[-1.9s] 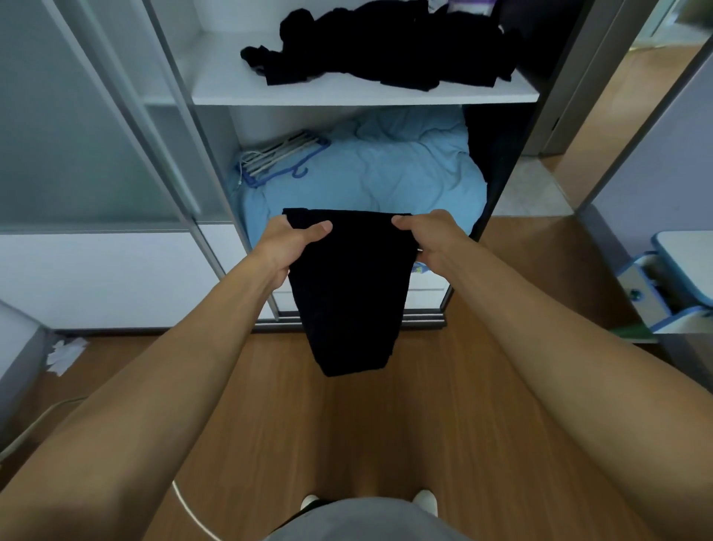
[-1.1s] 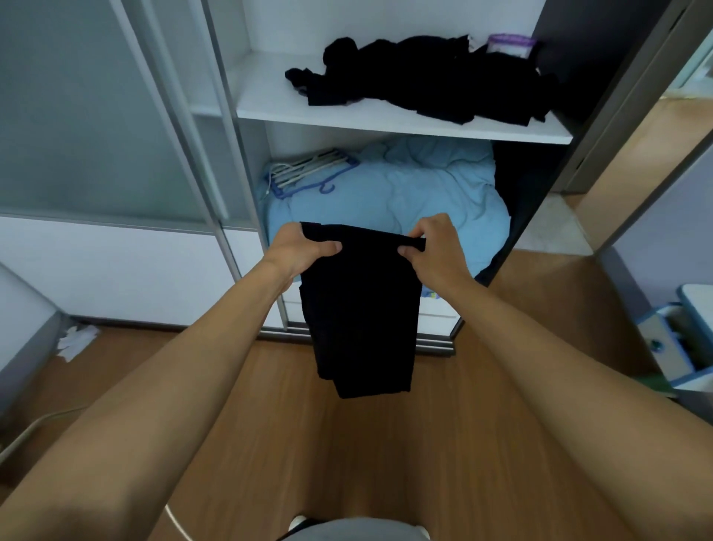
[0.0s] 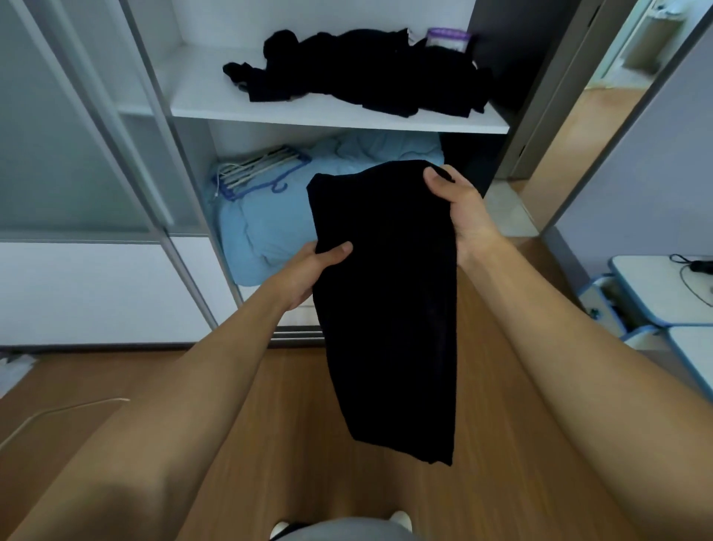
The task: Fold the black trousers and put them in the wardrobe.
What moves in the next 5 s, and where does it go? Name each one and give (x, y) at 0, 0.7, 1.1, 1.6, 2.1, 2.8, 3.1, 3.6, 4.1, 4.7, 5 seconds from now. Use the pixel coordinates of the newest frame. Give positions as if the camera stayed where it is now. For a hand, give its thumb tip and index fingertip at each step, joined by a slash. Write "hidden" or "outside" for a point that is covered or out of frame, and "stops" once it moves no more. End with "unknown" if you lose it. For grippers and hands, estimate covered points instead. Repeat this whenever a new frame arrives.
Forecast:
black trousers: (390, 307) (287, 297) (287, 348) (249, 346) (265, 330) (310, 295) (336, 215) (312, 85) (227, 10) (176, 34) (193, 84)
left hand: (352, 247)/(356, 247) (248, 203)/(267, 220) (242, 319)/(252, 319) (215, 278)/(221, 289) (233, 345)/(229, 297) (294, 272)/(296, 268) (321, 207)/(327, 203) (278, 137)/(305, 85) (180, 42)/(182, 17) (163, 44)/(157, 24) (188, 64)/(183, 48)
right hand: (419, 175)/(416, 174) (313, 281)/(321, 261) (290, 263)/(299, 267) (287, 301)/(286, 303) (275, 305)/(295, 281) (330, 245)/(334, 232) (389, 176)/(357, 222) (341, 81)/(320, 78) (242, 18)/(238, 15) (191, 39)/(180, 37) (217, 69)/(227, 76)

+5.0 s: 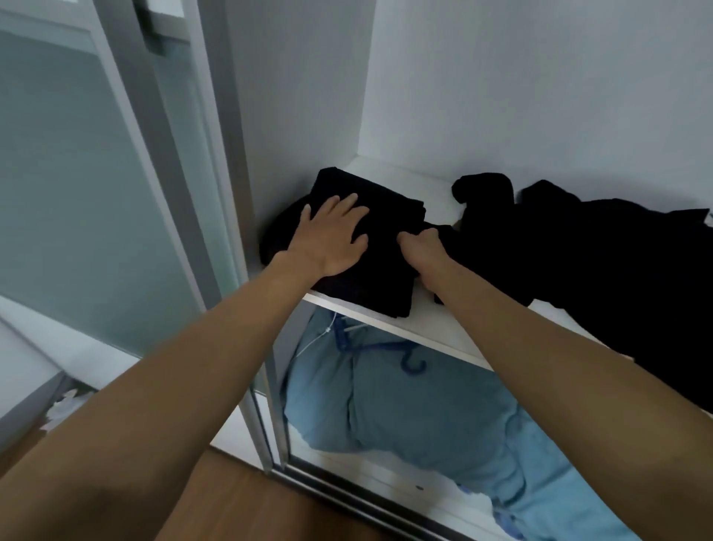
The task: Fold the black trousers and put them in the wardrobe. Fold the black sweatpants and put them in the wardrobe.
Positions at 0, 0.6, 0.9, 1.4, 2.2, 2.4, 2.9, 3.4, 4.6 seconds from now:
black trousers: (359, 245) (345, 235) stops
black sweatpants with white lining: (585, 254) (585, 254) (589, 266) (586, 273) (593, 268) (575, 264) (584, 263) (610, 297) outside
left hand: (364, 234)/(364, 204) (437, 233)/(434, 220) (508, 256)/(468, 241) (551, 271)/(519, 260) (529, 314)/(560, 309) (471, 297)/(487, 285) (579, 269)/(564, 264) (597, 355)/(606, 345) outside
right hand: (400, 240)/(408, 241) (474, 280)/(479, 281) (514, 333)/(518, 339) (577, 380)/(577, 382) (650, 379)/(638, 368) (685, 363)/(691, 349) (702, 291)/outside outside/(657, 426) outside

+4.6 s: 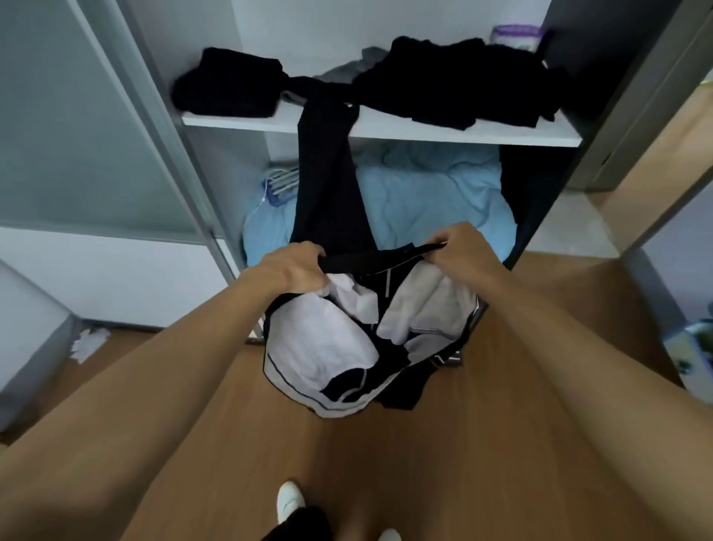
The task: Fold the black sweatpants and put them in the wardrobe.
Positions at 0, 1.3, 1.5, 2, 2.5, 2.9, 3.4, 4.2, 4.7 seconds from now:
black sweatpants with white lining: (356, 301) (271, 296) (280, 264) (311, 314) (335, 392) (310, 364) (312, 324) (326, 348) (333, 307)
left hand: (329, 292)/(325, 274) (246, 205)/(256, 190) (250, 185)/(261, 170) (245, 194)/(260, 208) (316, 303)/(321, 311) (284, 295)/(290, 286) (267, 287)/(274, 286) (289, 283)/(291, 262) (305, 245)/(311, 239)
right hand: (424, 253)/(419, 259) (287, 300)/(295, 287) (264, 286)/(304, 244) (322, 266)/(324, 269) (300, 329)/(312, 325) (363, 352)/(370, 343) (375, 286)/(369, 268) (351, 249)/(337, 239) (390, 245)/(394, 233)

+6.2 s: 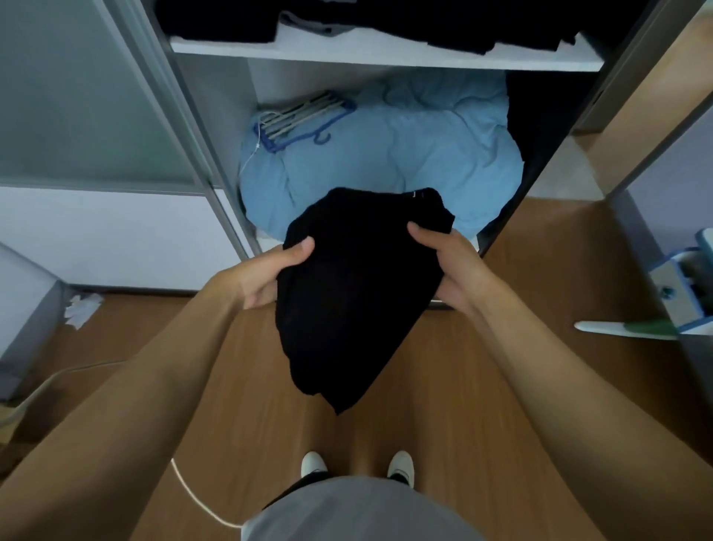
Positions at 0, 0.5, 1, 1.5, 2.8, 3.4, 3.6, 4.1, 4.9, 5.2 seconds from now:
black sweatpants with white lining: (356, 284) (357, 300) (381, 331) (362, 326) (376, 329) (363, 311) (369, 306) (348, 321) (349, 316) (360, 323)
left hand: (319, 241)/(330, 245) (327, 233)/(337, 235) (339, 287)/(346, 287) (328, 257)/(347, 270) (329, 271)/(338, 275) (322, 254)/(321, 251) (329, 267)/(318, 253) (302, 245)/(301, 232) (319, 251)/(324, 249) (325, 288)/(335, 267)
right hand: (403, 230)/(395, 227) (400, 269)/(391, 261) (418, 269)/(399, 283) (407, 294)/(398, 287) (399, 305)/(394, 293) (412, 267)/(397, 271) (403, 280)/(399, 261) (392, 282)/(379, 259) (387, 291)/(381, 272) (395, 283)/(404, 279)

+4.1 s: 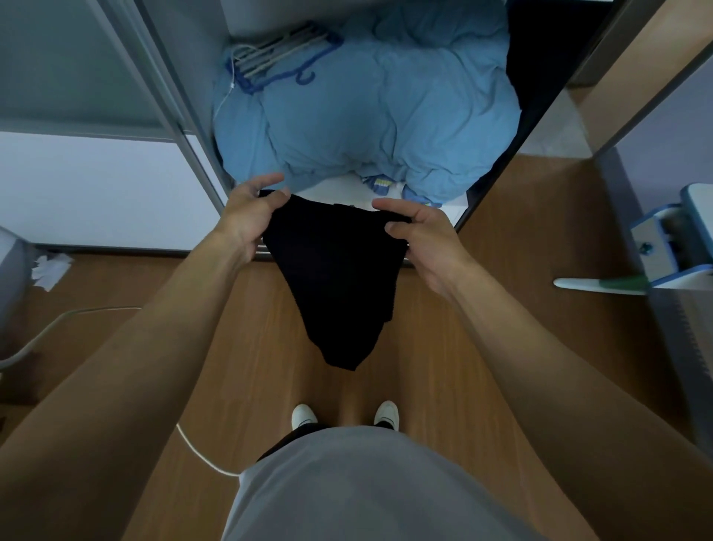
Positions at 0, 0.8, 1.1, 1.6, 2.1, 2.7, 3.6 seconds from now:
black sweatpants with white lining: (340, 273) (341, 269) (352, 276) (356, 277) (326, 242) (354, 256) (320, 289)
left hand: (289, 192)/(286, 178) (307, 198)/(313, 196) (314, 239)/(325, 217) (314, 227)/(319, 224) (314, 142)/(331, 150) (324, 232)/(285, 205) (310, 237)/(309, 235)
right hand: (387, 231)/(373, 206) (381, 242)/(374, 221) (390, 233)/(398, 230) (386, 228)/(395, 229) (371, 225)/(378, 202) (388, 185)/(357, 190) (375, 260)/(378, 260)

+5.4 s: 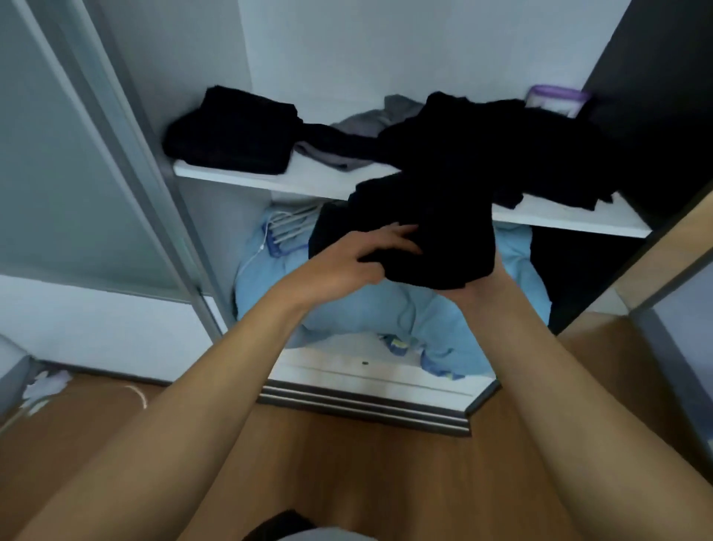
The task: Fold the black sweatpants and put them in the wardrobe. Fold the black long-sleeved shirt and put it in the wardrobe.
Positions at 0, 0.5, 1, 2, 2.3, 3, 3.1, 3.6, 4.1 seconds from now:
black sweatpants with white lining: (418, 229) (369, 108) (218, 110) (226, 114) stops
black long-sleeved shirt: (507, 151) (507, 151) (507, 151) (498, 164) (497, 177) (481, 166) (459, 182) (426, 259) (405, 309)
left hand: (379, 278)/(420, 254) (398, 125)/(395, 92) (264, 104)/(265, 89) (427, 125)/(417, 110) (443, 106)/(429, 111) (444, 113)/(449, 118) (429, 162)/(433, 168) (400, 232)/(413, 259) (402, 331)/(407, 326)

